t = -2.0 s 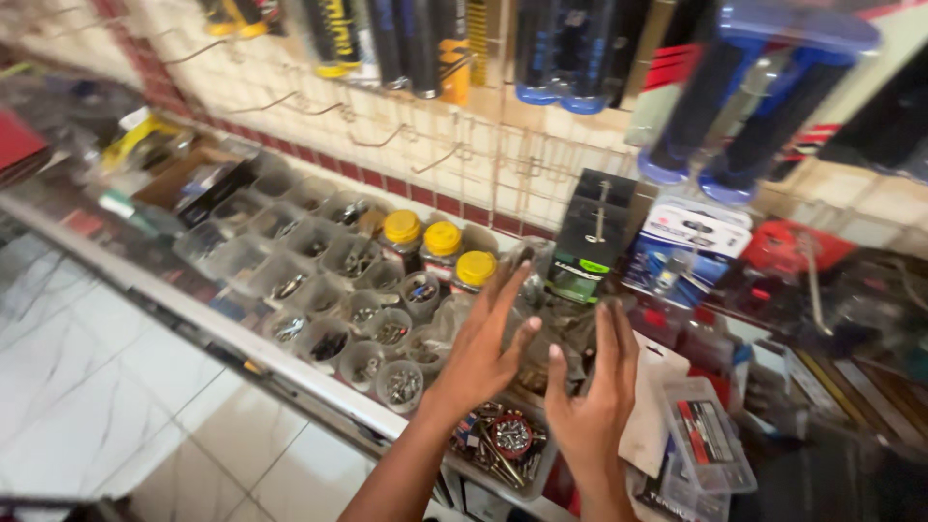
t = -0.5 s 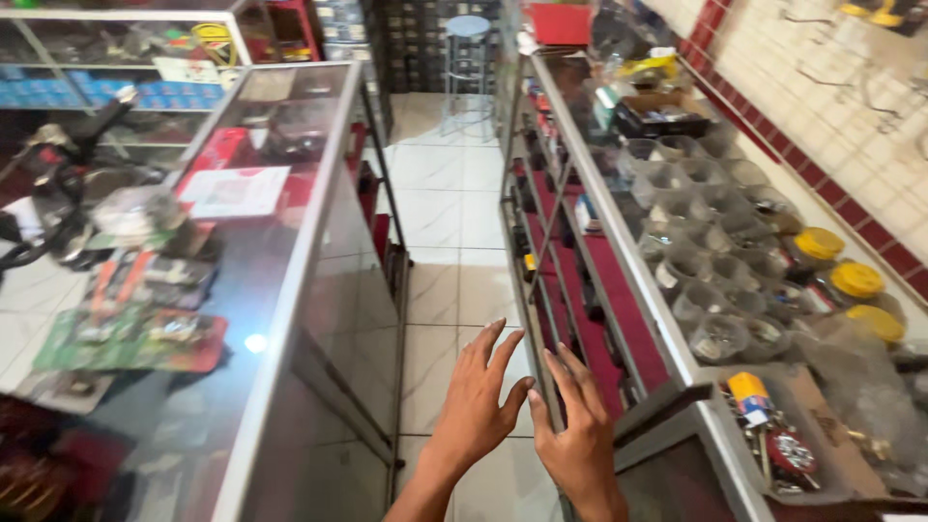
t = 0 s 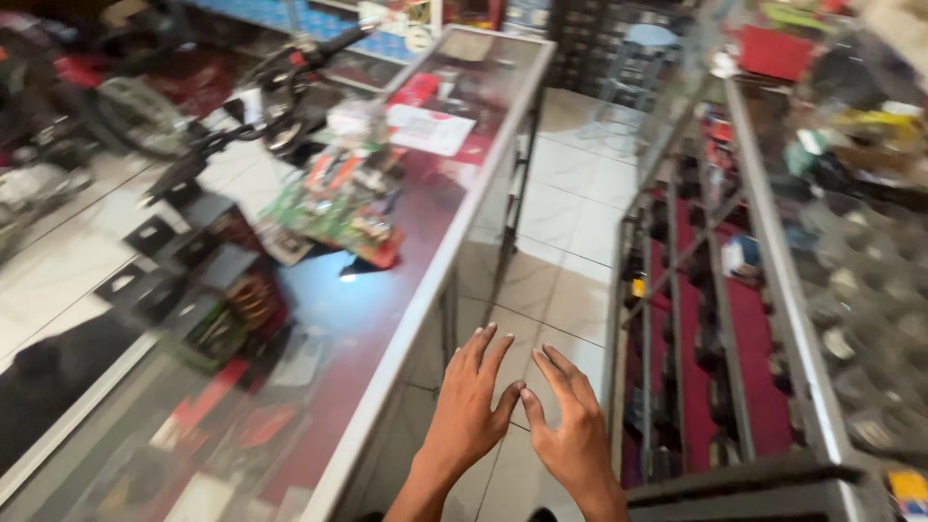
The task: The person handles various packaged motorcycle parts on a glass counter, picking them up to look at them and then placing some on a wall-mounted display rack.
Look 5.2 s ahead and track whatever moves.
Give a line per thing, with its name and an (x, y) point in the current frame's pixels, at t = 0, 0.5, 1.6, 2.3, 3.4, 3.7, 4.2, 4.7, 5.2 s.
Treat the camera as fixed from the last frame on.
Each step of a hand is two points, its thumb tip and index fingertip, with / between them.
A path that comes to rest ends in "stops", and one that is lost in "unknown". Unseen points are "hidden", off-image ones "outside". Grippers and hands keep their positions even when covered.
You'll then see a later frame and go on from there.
black and green Luximos box: (203, 331) (203, 331) (187, 330) (204, 354) (228, 379) (225, 383) (242, 373) (290, 391) (352, 405)
left hand: (519, 386)/(507, 336) (386, 380)/(357, 341) (196, 344)/(99, 320) (208, 348)/(132, 347) (189, 362)/(188, 361) (186, 363)/(190, 363) (201, 368)/(201, 368) (299, 416)/(235, 379) (349, 433)/(313, 384)
right hand: (528, 391)/(537, 349) (396, 379)/(387, 337) (213, 332)/(157, 308) (219, 347)/(165, 326) (196, 349)/(168, 329) (198, 357)/(176, 350) (229, 385)/(207, 334) (283, 400)/(263, 341) (344, 416)/(333, 353)

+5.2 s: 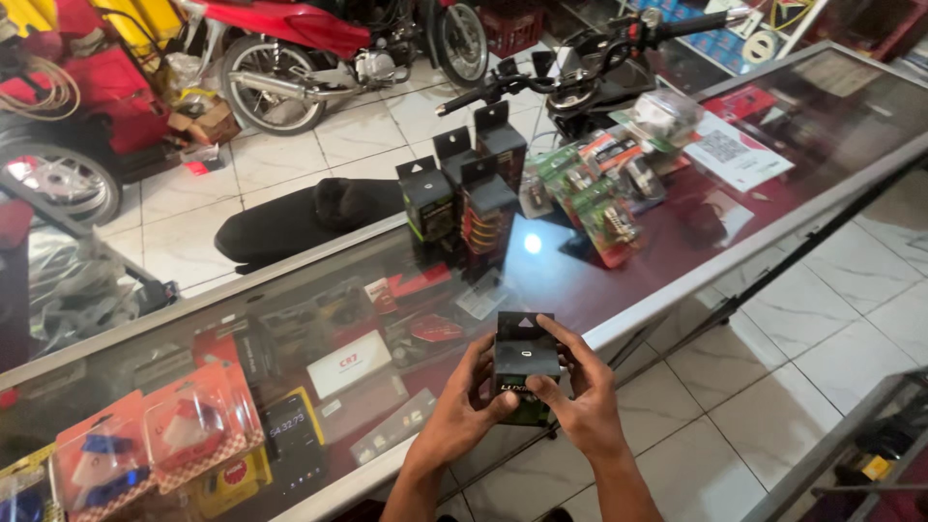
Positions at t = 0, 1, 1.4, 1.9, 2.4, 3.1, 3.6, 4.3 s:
black and green Luximos box: (525, 373) (793, 475) outside outside outside outside outside outside
left hand: (518, 397)/(502, 332) (777, 501)/(787, 425) outside/(926, 470) outside outside outside outside unknown
right hand: (523, 381)/(538, 320) (814, 491)/(827, 424) outside outside outside outside outside unknown

